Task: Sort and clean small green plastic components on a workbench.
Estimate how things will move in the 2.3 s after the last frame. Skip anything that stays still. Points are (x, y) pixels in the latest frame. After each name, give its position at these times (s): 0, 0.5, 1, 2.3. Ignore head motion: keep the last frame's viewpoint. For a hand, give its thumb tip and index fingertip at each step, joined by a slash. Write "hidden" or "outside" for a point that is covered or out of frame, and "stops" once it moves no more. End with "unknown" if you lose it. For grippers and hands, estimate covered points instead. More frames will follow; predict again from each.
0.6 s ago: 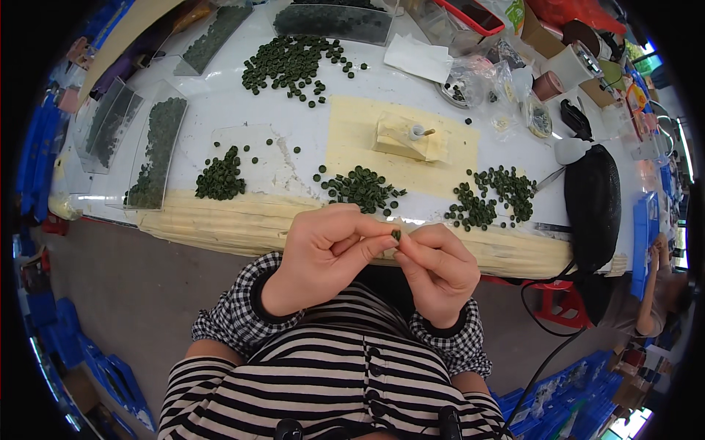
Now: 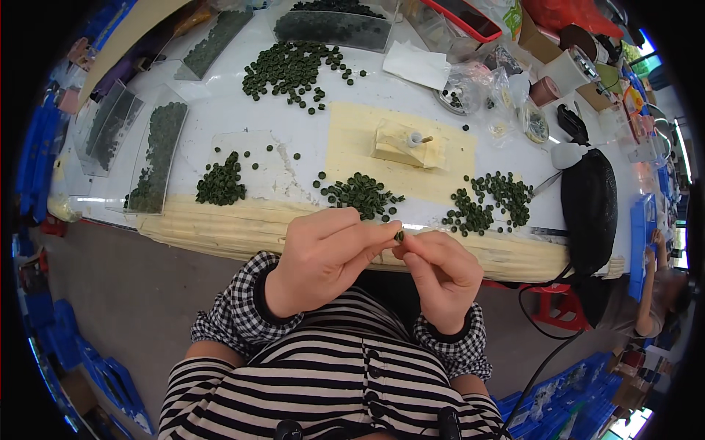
left hand: (384, 243)/(398, 222) (381, 249)/(392, 234) (370, 243)/(398, 227) (386, 241)/(393, 225)

